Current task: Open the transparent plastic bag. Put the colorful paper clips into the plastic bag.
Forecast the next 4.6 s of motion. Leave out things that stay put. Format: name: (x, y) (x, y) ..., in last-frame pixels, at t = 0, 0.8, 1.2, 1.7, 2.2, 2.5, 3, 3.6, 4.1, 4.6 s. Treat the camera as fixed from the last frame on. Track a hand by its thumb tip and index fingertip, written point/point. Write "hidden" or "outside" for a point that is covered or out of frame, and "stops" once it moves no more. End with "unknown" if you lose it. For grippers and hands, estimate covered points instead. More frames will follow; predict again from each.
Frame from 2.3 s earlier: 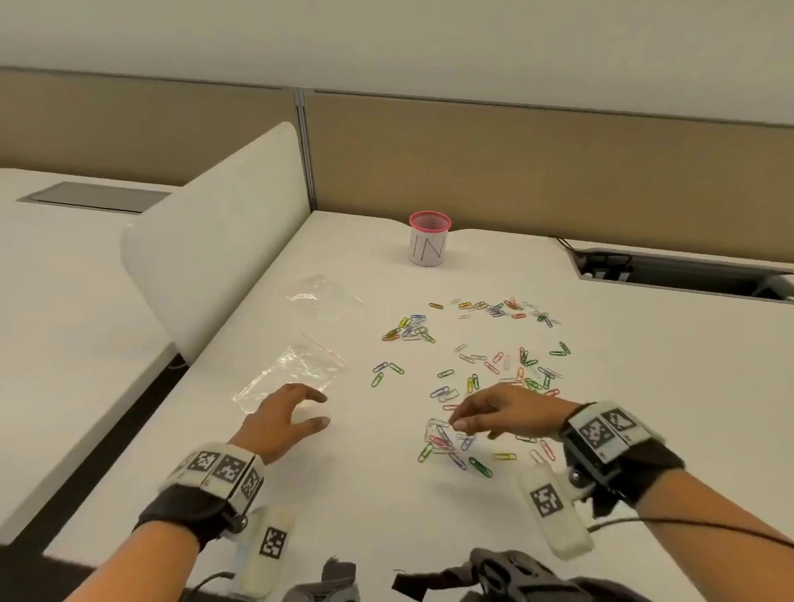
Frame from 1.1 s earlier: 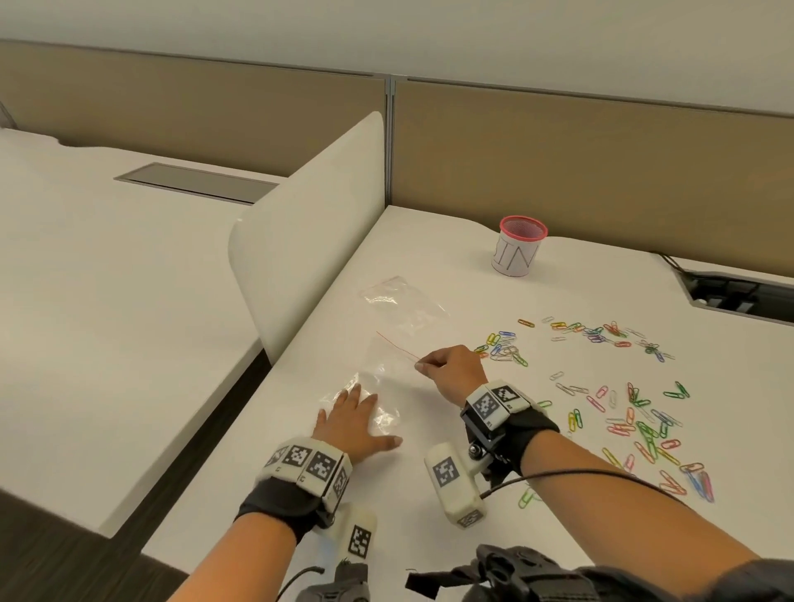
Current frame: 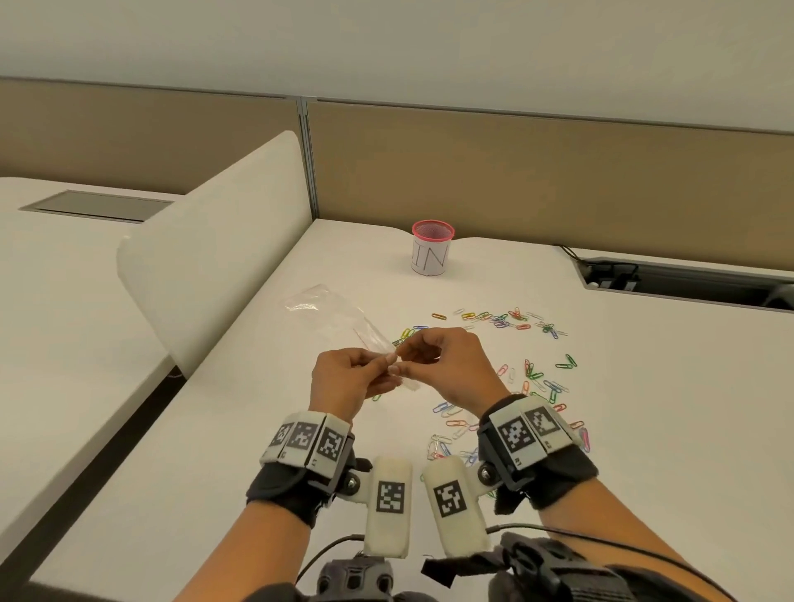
transparent plastic zip bag: (378, 350) (394, 396) (404, 392) (413, 371) (417, 369) (410, 357) (405, 367) (400, 385) (398, 394) (397, 399)
left hand: (391, 355)/(391, 361) (409, 353)/(402, 371) (402, 348)/(405, 367) (410, 360)/(413, 376) (405, 355)/(397, 373) (419, 411)/(416, 314) (430, 397)/(417, 340) (416, 409)/(403, 362) (416, 417)/(401, 371) (414, 424)/(397, 376)
right hand: (391, 365)/(395, 352) (410, 361)/(402, 353) (407, 359)/(412, 360) (411, 360)/(400, 353) (414, 401)/(417, 345) (404, 395)/(409, 327) (413, 383)/(409, 367) (506, 403)/(535, 388) (440, 430)/(431, 401) (437, 438)/(437, 398)

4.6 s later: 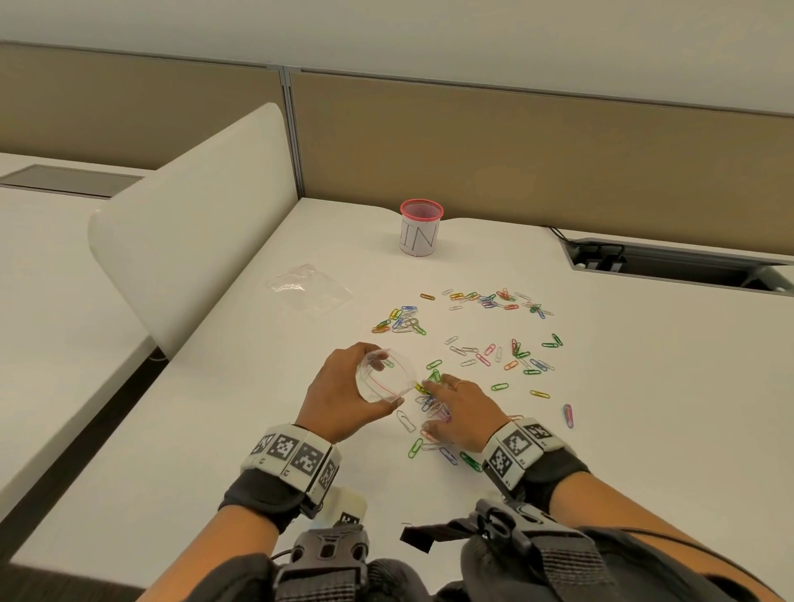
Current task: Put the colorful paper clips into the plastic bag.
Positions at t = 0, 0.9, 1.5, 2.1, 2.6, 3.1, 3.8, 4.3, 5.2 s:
transparent plastic zip bag: (385, 377) (391, 380) (383, 379) (392, 382) (392, 383) (396, 386) (394, 385) (405, 395) (409, 405)
bunch of red and green paper clips: hidden hidden (442, 421) (419, 416) (443, 414) (416, 376) hidden hidden hidden
left hand: (401, 401)/(384, 354) (414, 403)/(395, 357) (404, 402)/(384, 358) (411, 403)/(391, 360) (409, 405)/(389, 361) (419, 408)/(398, 359) (407, 408)/(391, 366) (419, 417)/(405, 373) (423, 428)/(409, 382)
right hand: (425, 416)/(425, 377) (404, 365)/(398, 357) (450, 383)/(451, 369) (426, 431)/(405, 408) (452, 413)/(440, 412) (413, 368)/(405, 367) (516, 400)/(521, 387) (490, 442)/(484, 408) (508, 417)/(504, 415)

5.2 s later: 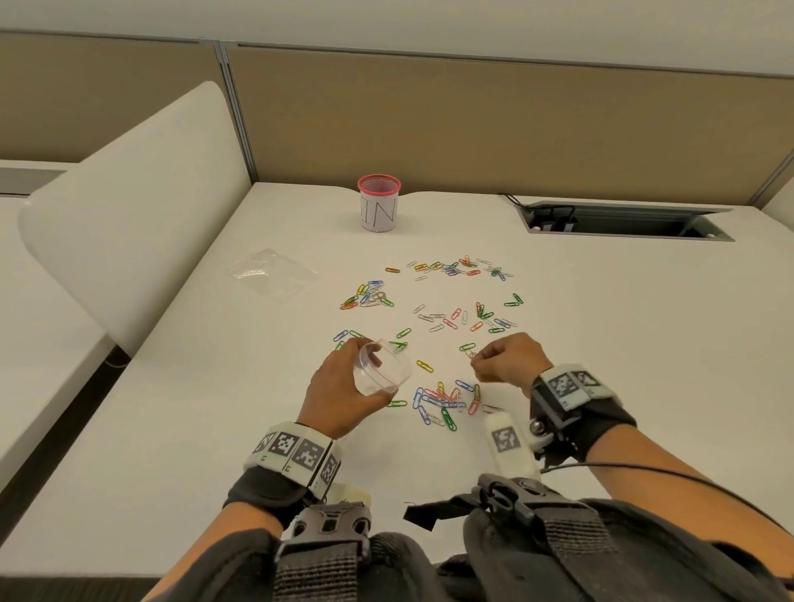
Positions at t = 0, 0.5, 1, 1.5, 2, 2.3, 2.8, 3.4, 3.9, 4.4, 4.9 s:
transparent plastic zip bag: (381, 370) (380, 377) (379, 368) (379, 369) (381, 370) (385, 369) (384, 367) (368, 373) (360, 381) (355, 377) (346, 368)
small bunch of colorful paper clips: hidden hidden (449, 399) (437, 397) (453, 376) (432, 335) hidden hidden hidden hidden hidden
bunch of blue and green paper clips: hidden hidden hidden hidden (431, 405) (431, 405) (431, 405) (431, 405) (416, 397) (406, 394) (409, 392)
left hand: (395, 389)/(378, 349) (407, 395)/(385, 348) (396, 388)/(378, 347) (395, 387)/(378, 348) (395, 389)/(379, 349) (401, 388)/(385, 347) (402, 387)/(381, 344) (382, 391)/(364, 351) (373, 396)/(354, 359) (371, 393)/(350, 355) (362, 384)/(342, 350)
right hand: (476, 372)/(472, 371) (390, 356)/(381, 354) (438, 427)/(448, 377) (442, 396)/(431, 394) (455, 378)/(452, 373) (427, 347)/(425, 335) (397, 350)/(389, 340) (477, 404)/(498, 386) (419, 402)/(426, 381) (413, 411)/(386, 392) (421, 394)/(415, 397)

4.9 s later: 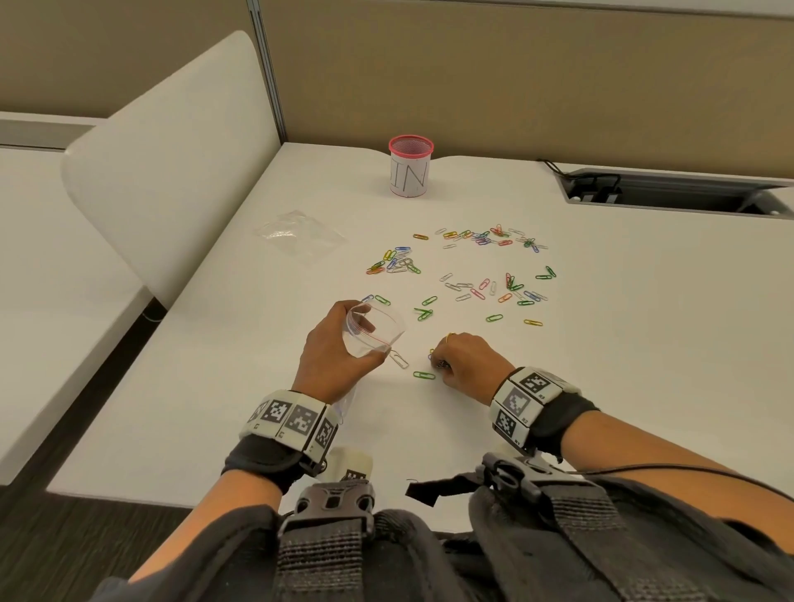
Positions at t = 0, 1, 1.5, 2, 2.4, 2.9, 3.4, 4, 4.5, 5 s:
transparent plastic zip bag: (372, 330) (385, 330) (338, 315) (312, 308) (315, 307) (319, 309) (328, 309) (343, 309) (306, 299) (295, 303)
bunch of blue and green paper clips: (433, 357) (400, 327) hidden hidden hidden hidden hidden hidden hidden hidden
bunch of green and silver paper clips: hidden hidden (414, 368) (395, 343) (390, 328) (394, 336) (397, 344) (344, 285) hidden hidden
left hand: (387, 347)/(368, 312) (408, 345)/(386, 302) (359, 324)/(339, 291) (330, 314)/(309, 285) (331, 315)/(311, 287) (334, 318)/(313, 289) (344, 323)/(323, 293) (359, 325)/(339, 293) (324, 315)/(307, 285) (309, 316)/(292, 288)
right hand: (445, 361)/(438, 364) (394, 318)/(389, 314) (434, 327)/(440, 320) (388, 355)/(406, 329) (387, 326)/(408, 294) (377, 340)/(366, 330) (406, 331)/(397, 333) (338, 284)/(336, 279) (367, 263)/(362, 259) (354, 335)/(344, 310)

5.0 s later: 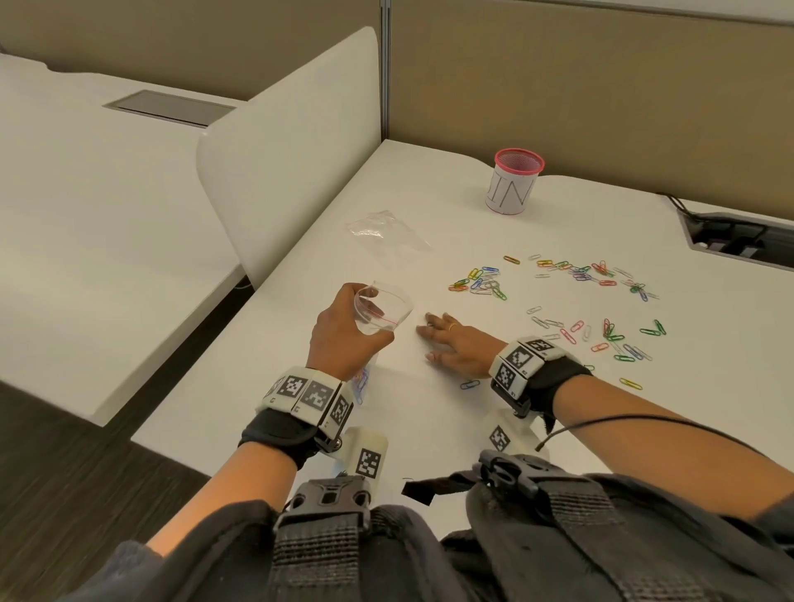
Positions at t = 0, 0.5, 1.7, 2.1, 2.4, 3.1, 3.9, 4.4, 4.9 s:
transparent plastic zip bag: (380, 314) (409, 321) (449, 334) (447, 334) (435, 330) (477, 325) (492, 319) stops
bunch of colorful paper clips: hidden hidden hidden hidden (590, 338) (590, 338) (561, 333) (549, 337) (543, 354)
left hand: (392, 331)/(378, 297) (418, 341)/(405, 304) (461, 358)/(445, 314) (455, 356)/(443, 314) (444, 349)/(433, 310) (486, 342)/(476, 302) (501, 337)/(493, 296) stops
right hand: (427, 354)/(419, 325) (469, 399)/(447, 373) (484, 303)/(479, 287) (468, 302)/(459, 295) (471, 399)/(466, 385) (613, 358)/(612, 351) (564, 333)/(588, 311) (539, 363)/(531, 329) (548, 352)/(541, 352)

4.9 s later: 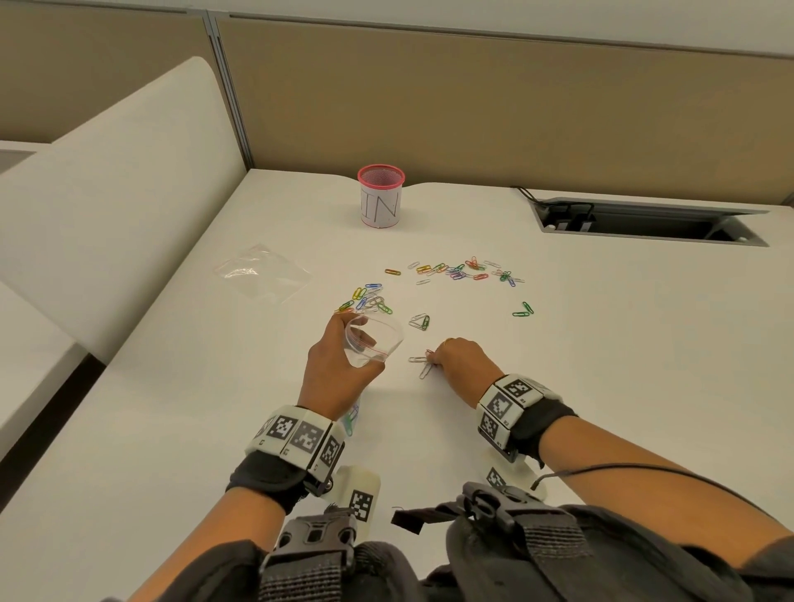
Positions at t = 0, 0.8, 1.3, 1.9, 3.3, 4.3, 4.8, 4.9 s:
transparent plastic zip bag: (371, 343) (373, 346) (369, 344) (367, 342) (360, 342) (365, 342) (353, 341) (352, 341)
bunch of colorful paper clips: (429, 360) (389, 329) hidden hidden hidden hidden hidden hidden
bunch of mixed-color paper clips: hidden (450, 369) (450, 369) (440, 366) (424, 344) (361, 332) hidden hidden
left hand: (381, 357)/(366, 320) (398, 354)/(370, 315) (388, 355)/(368, 323) (385, 352)/(364, 317) (380, 352)/(357, 317) (390, 349)/(366, 313) (368, 352)/(350, 319) (365, 353)/(347, 320)
right hand: (436, 356)/(433, 356) (390, 323)/(388, 312) (410, 296)/(406, 287) (427, 395)/(449, 360) (433, 368)/(426, 368) (371, 337)/(363, 327) (487, 305)/(497, 296) (492, 313)/(523, 302)

